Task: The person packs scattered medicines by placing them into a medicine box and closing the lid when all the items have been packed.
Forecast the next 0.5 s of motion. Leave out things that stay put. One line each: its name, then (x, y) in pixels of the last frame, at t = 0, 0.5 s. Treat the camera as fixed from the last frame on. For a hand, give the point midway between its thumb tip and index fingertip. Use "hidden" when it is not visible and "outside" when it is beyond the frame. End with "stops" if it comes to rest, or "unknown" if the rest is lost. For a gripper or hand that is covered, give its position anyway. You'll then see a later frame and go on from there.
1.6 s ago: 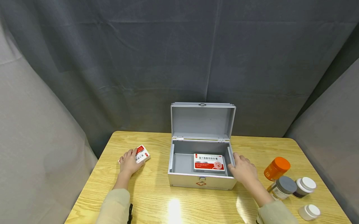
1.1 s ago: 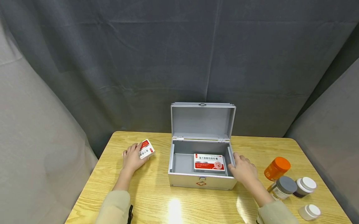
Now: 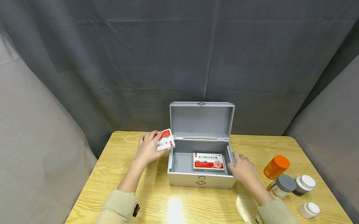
red and white medicine carton: (159, 141) (174, 142)
left hand: (170, 140) (184, 142)

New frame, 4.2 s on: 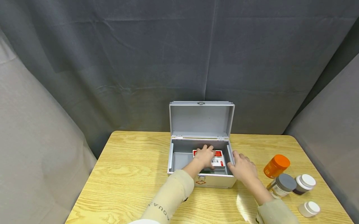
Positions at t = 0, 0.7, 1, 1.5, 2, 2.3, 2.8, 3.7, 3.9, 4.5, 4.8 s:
left hand: (219, 160) (219, 158) (219, 156) (209, 153) (190, 147) (182, 148) (178, 150) stops
right hand: (235, 156) (235, 156) (235, 156) (235, 156) (235, 156) (235, 156) (235, 156) (235, 156) (235, 155) (247, 148) (258, 152)

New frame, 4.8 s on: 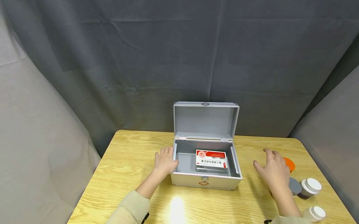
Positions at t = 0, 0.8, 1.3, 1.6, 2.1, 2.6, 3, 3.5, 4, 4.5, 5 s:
clear bottle with grey cap: (289, 189) (289, 189) (285, 190) (285, 189) (285, 189) (282, 186) (278, 177) (267, 161) (250, 149) (224, 147) (206, 146)
right hand: (262, 155) (282, 171) (285, 177) (286, 178) (286, 178) (286, 177) (282, 169) (271, 153) (253, 143) (227, 141) (209, 140)

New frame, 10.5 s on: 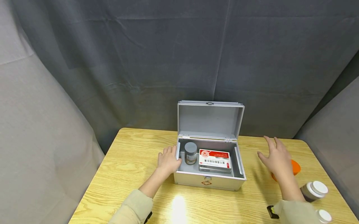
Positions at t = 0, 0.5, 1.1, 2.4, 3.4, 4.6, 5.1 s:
orange medicine bottle: (288, 170) (288, 170) (288, 170) (285, 171) (279, 163) (244, 147) (225, 149)
right hand: (265, 143) (279, 150) (286, 156) (288, 160) (282, 154) (250, 140) (229, 142)

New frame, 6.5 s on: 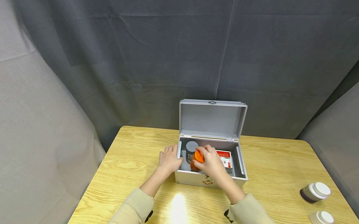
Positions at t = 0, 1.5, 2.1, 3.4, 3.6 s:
right hand: (200, 154) (193, 160) (192, 160) (201, 150) (206, 147)

